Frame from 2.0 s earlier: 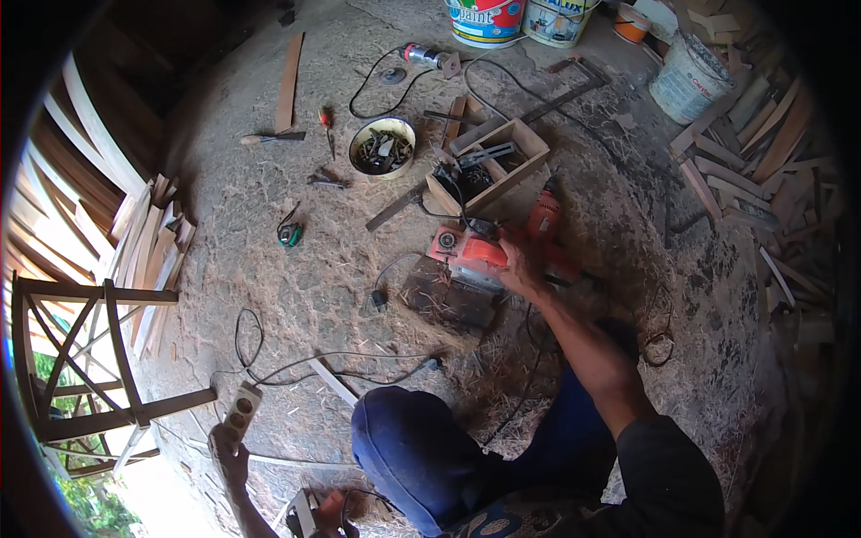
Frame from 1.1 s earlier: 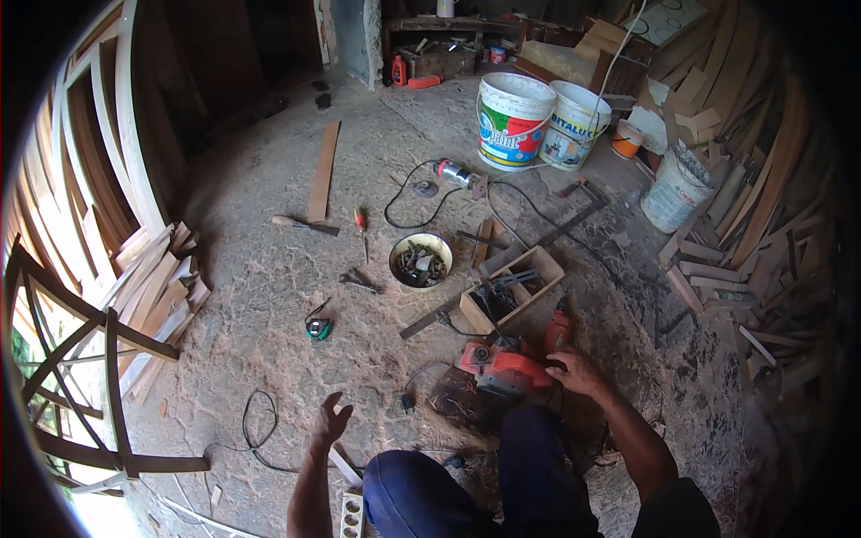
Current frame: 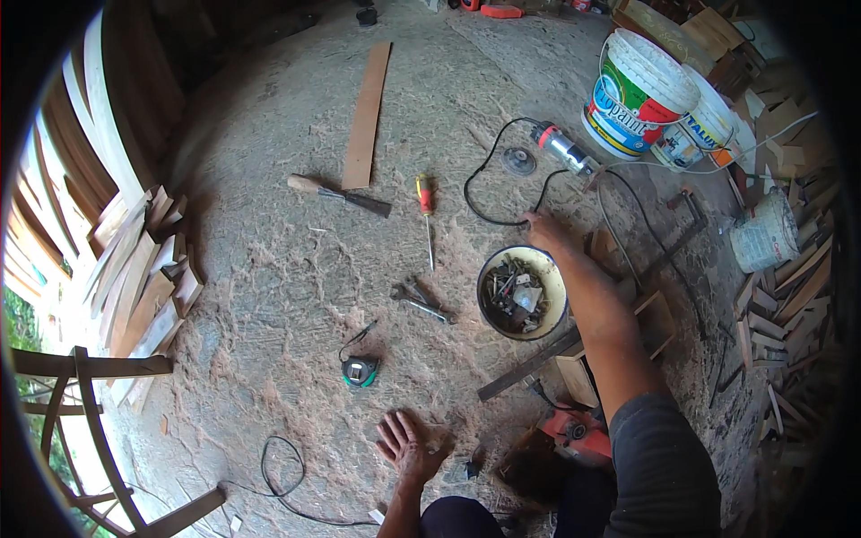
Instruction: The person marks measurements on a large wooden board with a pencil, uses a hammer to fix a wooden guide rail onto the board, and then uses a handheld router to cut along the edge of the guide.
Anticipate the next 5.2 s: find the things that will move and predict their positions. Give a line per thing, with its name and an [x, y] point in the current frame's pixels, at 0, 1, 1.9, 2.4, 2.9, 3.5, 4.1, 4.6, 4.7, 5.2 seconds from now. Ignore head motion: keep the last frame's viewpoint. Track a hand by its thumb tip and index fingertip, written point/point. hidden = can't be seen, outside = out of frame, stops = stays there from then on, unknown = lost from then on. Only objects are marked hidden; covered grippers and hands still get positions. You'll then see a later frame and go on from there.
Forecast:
silver and red handheld router: [565, 149] [558, 165] [557, 187] [674, 447] [731, 513] [699, 499] [691, 490] [665, 508] [661, 509] [652, 497]
rough wooden slab: [535, 469] [535, 469] [535, 469] [535, 469] [530, 460] [487, 530] outside outside outside outside
left hand: [453, 446]/[394, 415] [450, 450]/[390, 418] [451, 450]/[391, 419] [435, 430]/[388, 390] [500, 437]/[478, 419] [478, 454]/[473, 452] outside outside outside outside
right hand: [531, 231]/[520, 217] [574, 179]/[580, 172] [559, 206]/[560, 209] [662, 508]/[665, 458] outside/[718, 514] outside/[694, 513] outside/[684, 517] outside outside outside

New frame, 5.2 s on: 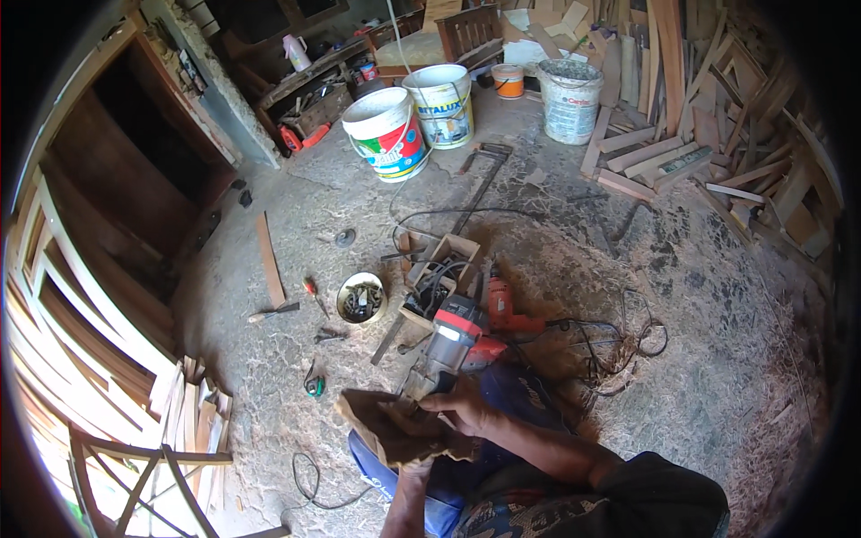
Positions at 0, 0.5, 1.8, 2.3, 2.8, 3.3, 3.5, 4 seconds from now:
silver and red handheld router: [448, 344] [481, 348] [584, 257] [636, 221] [493, 301] [408, 338] [414, 336] [411, 309]
rough wooden slab: [404, 429] [327, 403] [343, 381] stops
left hand: [436, 421]/[414, 408] [332, 400]/[316, 398] [441, 277]/[484, 306] [308, 350]/[307, 350] outside outside outside outside
right hand: [425, 405]/[418, 376] [489, 405]/[467, 360] [613, 310]/[545, 251] [653, 257]/[605, 224] [507, 303]/[483, 296] [430, 366]/[410, 316] [436, 359]/[414, 317] [444, 320]/[426, 289]

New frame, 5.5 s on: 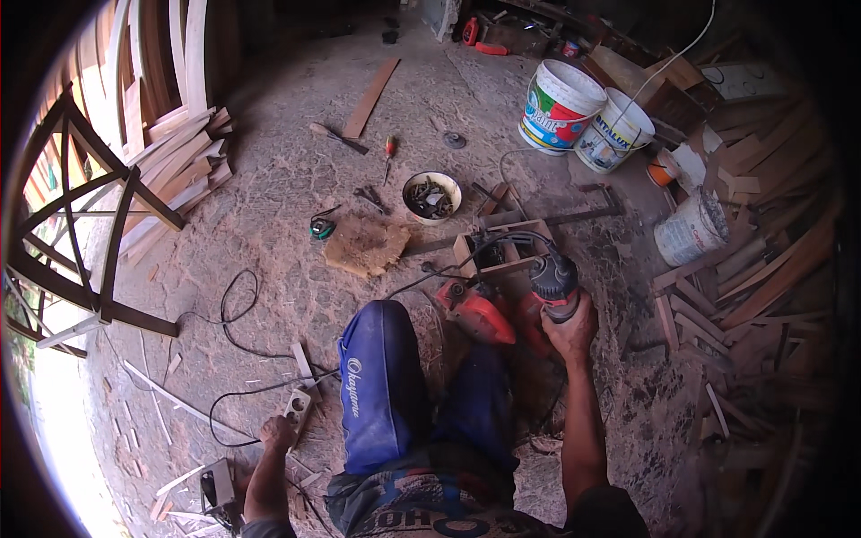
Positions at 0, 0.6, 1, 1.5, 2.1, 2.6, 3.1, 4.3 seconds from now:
silver and red handheld router: [556, 286] [577, 263] [547, 273] [650, 315] hidden hidden hidden hidden
left hand: [291, 430]/[285, 426] [287, 411]/[276, 406] [498, 323]/[490, 270] [667, 367]/[630, 270] unknown
right hand: [548, 310]/[576, 286] [572, 283]/[600, 259] [540, 291]/[576, 260] [655, 377]/[678, 331] unknown

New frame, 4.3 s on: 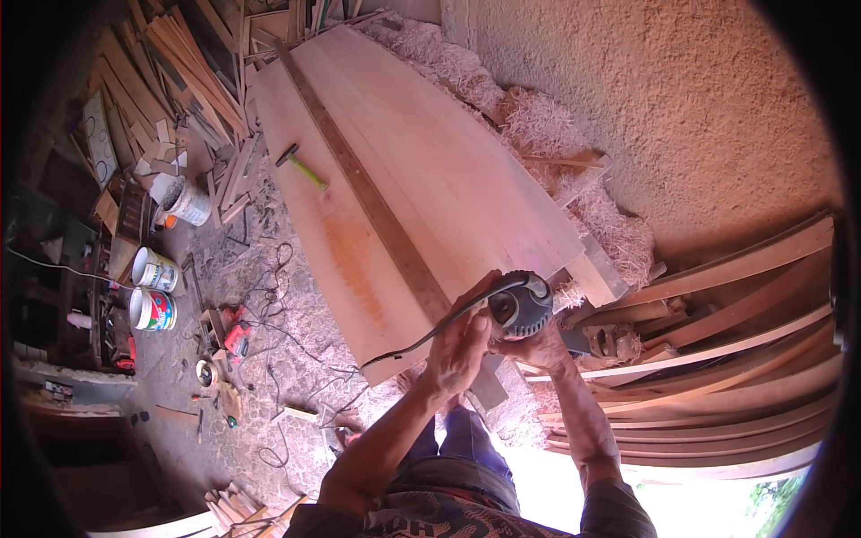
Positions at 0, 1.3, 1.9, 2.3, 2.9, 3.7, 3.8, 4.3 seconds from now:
silver and red handheld router: [517, 309] [504, 310] [512, 315] [504, 308] [476, 274] [460, 241] [455, 236] [438, 214]
left hand: [497, 320]/[493, 277] [492, 351]/[473, 301] [489, 349]/[467, 307] [483, 344]/[463, 300] [469, 309]/[450, 268] [457, 279]/[438, 241] [453, 273]/[436, 239] [440, 247]/[432, 224]
right hand: [493, 349]/[505, 289] [487, 351]/[485, 298] [482, 347]/[482, 310] [476, 338]/[476, 304] [458, 305]/[459, 273] [441, 278]/[445, 242] [436, 272]/[444, 236] [423, 256]/[435, 214]

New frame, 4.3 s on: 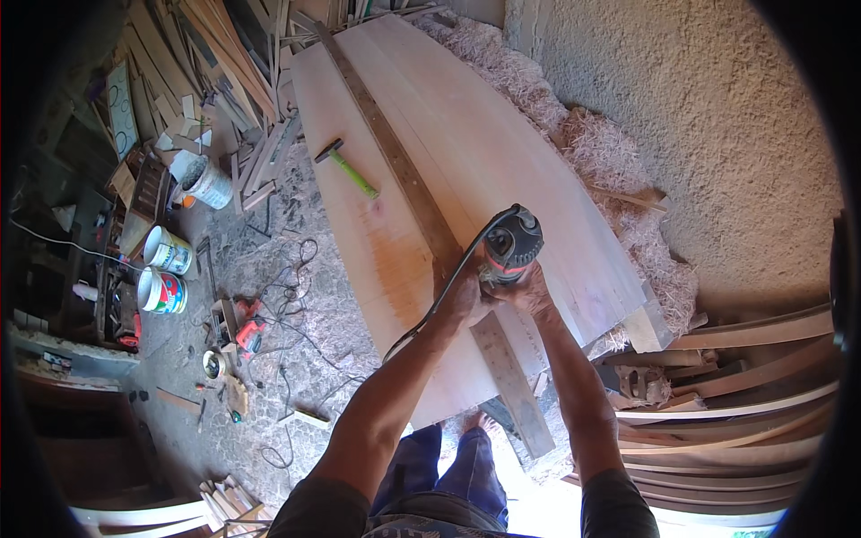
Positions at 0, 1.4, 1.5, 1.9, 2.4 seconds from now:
silver and red handheld router: [510, 247] [484, 199] [485, 196] [483, 189] [478, 181]
left hand: [509, 284]/[500, 256] [422, 220]/[410, 192] [416, 220]/[405, 191] [416, 224]/[407, 195] [373, 176]/[372, 157]
right hand: [489, 292]/[506, 246] [462, 239]/[482, 188] [461, 236]/[480, 187] [459, 226]/[476, 182] [451, 215]/[466, 179]

